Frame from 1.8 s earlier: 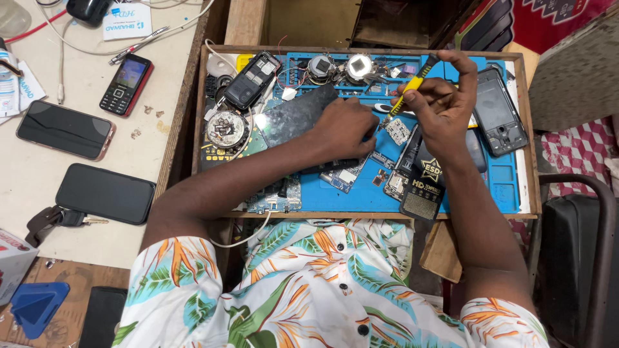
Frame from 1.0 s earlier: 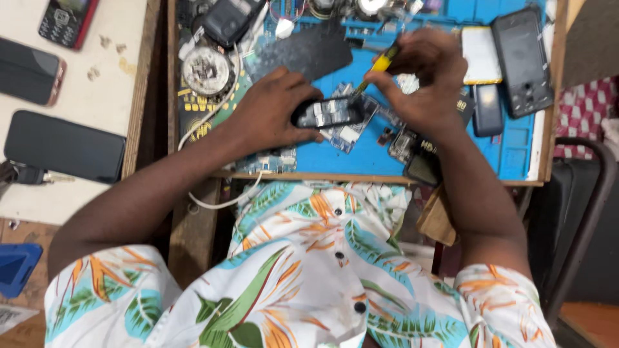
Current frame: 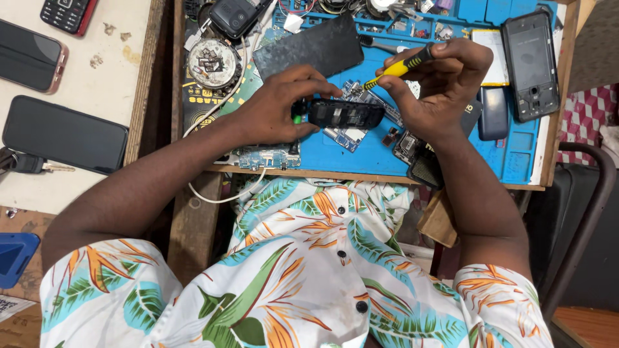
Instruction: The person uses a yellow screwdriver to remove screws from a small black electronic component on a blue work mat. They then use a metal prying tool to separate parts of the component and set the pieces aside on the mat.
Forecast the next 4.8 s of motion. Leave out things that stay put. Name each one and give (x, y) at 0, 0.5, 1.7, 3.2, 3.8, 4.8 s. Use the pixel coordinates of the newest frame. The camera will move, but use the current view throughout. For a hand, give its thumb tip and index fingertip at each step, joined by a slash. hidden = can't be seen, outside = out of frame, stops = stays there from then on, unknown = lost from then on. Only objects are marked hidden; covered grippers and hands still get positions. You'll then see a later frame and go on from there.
yellow and black screwdriver: (392, 71) (375, 78) (344, 77) (335, 78) (331, 89) (330, 95)
left hand: (312, 132)/(336, 94) (324, 136)/(340, 82) (331, 139)/(336, 76) (337, 133)/(340, 50) (337, 131)/(344, 56) (337, 132)/(347, 61)
right hand: (384, 79)/(437, 48) (369, 91)/(417, 61) (338, 87)/(368, 53) (320, 91)/(338, 64) (323, 108)/(337, 79) (324, 105)/(337, 85)

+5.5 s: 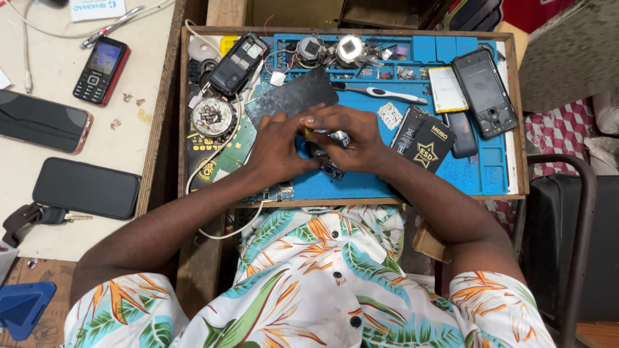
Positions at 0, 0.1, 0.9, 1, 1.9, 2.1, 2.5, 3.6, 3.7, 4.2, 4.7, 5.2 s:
yellow and black screwdriver: (308, 130) (311, 127) (304, 135) (306, 135) (312, 117) (304, 122) (310, 119) (304, 129) (307, 124) (307, 133) (311, 133) (311, 126)
left hand: (322, 165)/(320, 107) (322, 163)/(318, 111) (319, 163)/(319, 99) (319, 166)/(317, 101) (320, 164)/(310, 95) (322, 162)/(311, 89) (319, 164)/(309, 91) (320, 166)/(314, 93) stops
right hand: (315, 139)/(306, 122) (312, 150)/(318, 122) (308, 155)/(311, 131) (303, 144)/(305, 123) (311, 134)/(323, 102) (310, 126)/(306, 105) (305, 131)/(314, 109) (314, 136)/(303, 117) (308, 144)/(310, 115) (309, 149)/(312, 125) (311, 142)/(311, 122) (316, 136)/(312, 118)

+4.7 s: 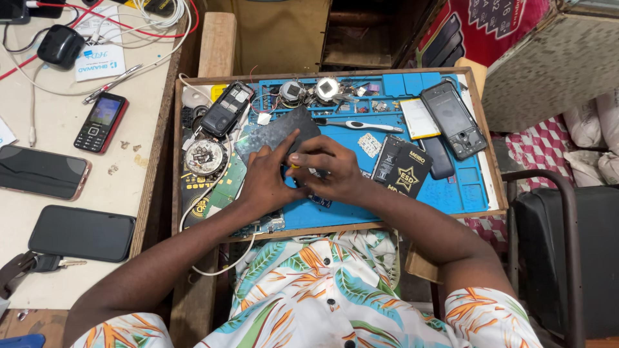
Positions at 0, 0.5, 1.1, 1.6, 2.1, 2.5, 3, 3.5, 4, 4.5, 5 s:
yellow and black screwdriver: (294, 165) (294, 159) (295, 157) (303, 158) (311, 161) (312, 158) (299, 164) (304, 173) (306, 164) (307, 156) (310, 159)
small black opened phone body: (313, 177) (313, 176) (314, 173) (317, 176) (305, 181) (305, 177) (310, 171) (310, 189) (315, 169) stops
left hand: (306, 195)/(297, 131) (307, 196)/(297, 132) (308, 195)/(297, 131) (275, 178)/(277, 135) outside outside (288, 87)/(297, 75) outside (302, 201)/(307, 173) (288, 204)/(281, 148) (278, 195)/(278, 169)
right hand: (295, 173)/(293, 155) (300, 168)/(293, 151) (299, 167)/(292, 149) (309, 164)/(313, 141) (318, 171)/(331, 147) (315, 169)/(328, 141) (302, 175)/(311, 158) (301, 178)/(309, 157) (304, 170)/(313, 144) (303, 171)/(312, 147) (306, 172)/(316, 151)

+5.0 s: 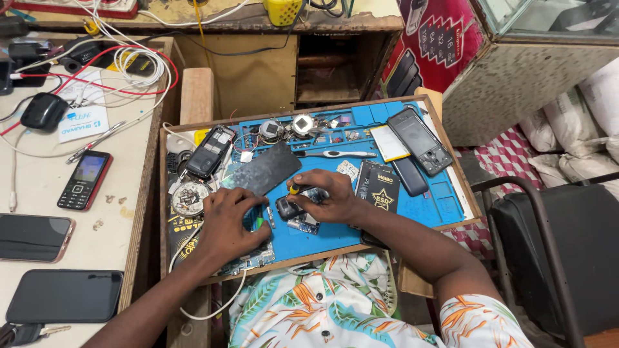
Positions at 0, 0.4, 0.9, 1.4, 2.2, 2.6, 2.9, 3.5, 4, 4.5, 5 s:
left hand: (266, 228)/(264, 202) (266, 231)/(266, 208) (279, 233)/(269, 206) (287, 234)/(277, 206) (280, 230)/(269, 205) (279, 224)/(267, 201) (278, 224)/(268, 200) (278, 224)/(268, 202) (279, 224)/(271, 196) (283, 228)/(269, 204) (283, 231)/(265, 203)

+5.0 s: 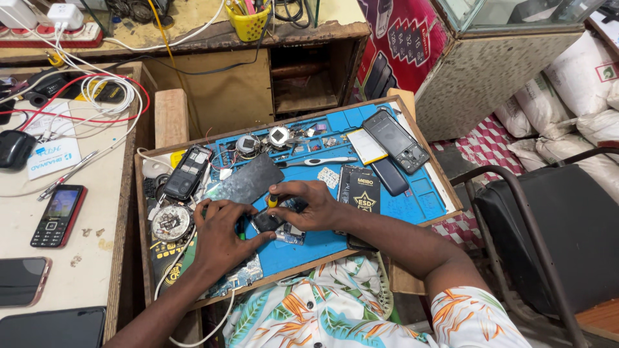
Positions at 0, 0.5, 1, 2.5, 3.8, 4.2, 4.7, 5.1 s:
yellow and black screwdriver: (273, 200) (281, 191) (263, 198) (251, 205) stops
left hand: (273, 241)/(253, 214) (268, 233)/(251, 207) (271, 242)/(249, 216) (270, 231)/(253, 213) (257, 222)/(252, 208) stops
right hand: (273, 216)/(272, 188) (283, 202)/(289, 175) (268, 209)/(271, 182) (259, 224)/(244, 194) (263, 228)/(251, 194) stops

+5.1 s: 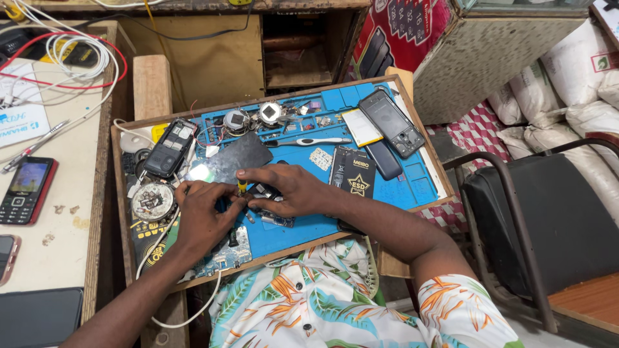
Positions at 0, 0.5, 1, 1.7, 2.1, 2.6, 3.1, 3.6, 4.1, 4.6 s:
yellow and black screwdriver: (242, 187) (242, 187) (252, 172) (236, 179) (229, 179) (235, 171) (232, 171) (229, 175) (232, 177) (227, 186)
small black opened phone body: (264, 194) (263, 194) (266, 186) (251, 188) (249, 188) (254, 183) (255, 183) (258, 184) (260, 180) (251, 189)
left hand: (243, 203)/(237, 191) (243, 204)/(236, 194) (257, 216)/(238, 190) (256, 210)/(234, 189) (252, 211)/(231, 191) (257, 207)/(231, 185) stops
right hand: (252, 209)/(240, 172) (254, 210)/(241, 172) (254, 186)/(254, 155) (240, 189)/(234, 171) (231, 190)/(224, 168) (237, 180)/(230, 161) (234, 177)/(228, 159) (232, 183)/(223, 165) (238, 188)/(228, 167) (235, 186)/(227, 173)

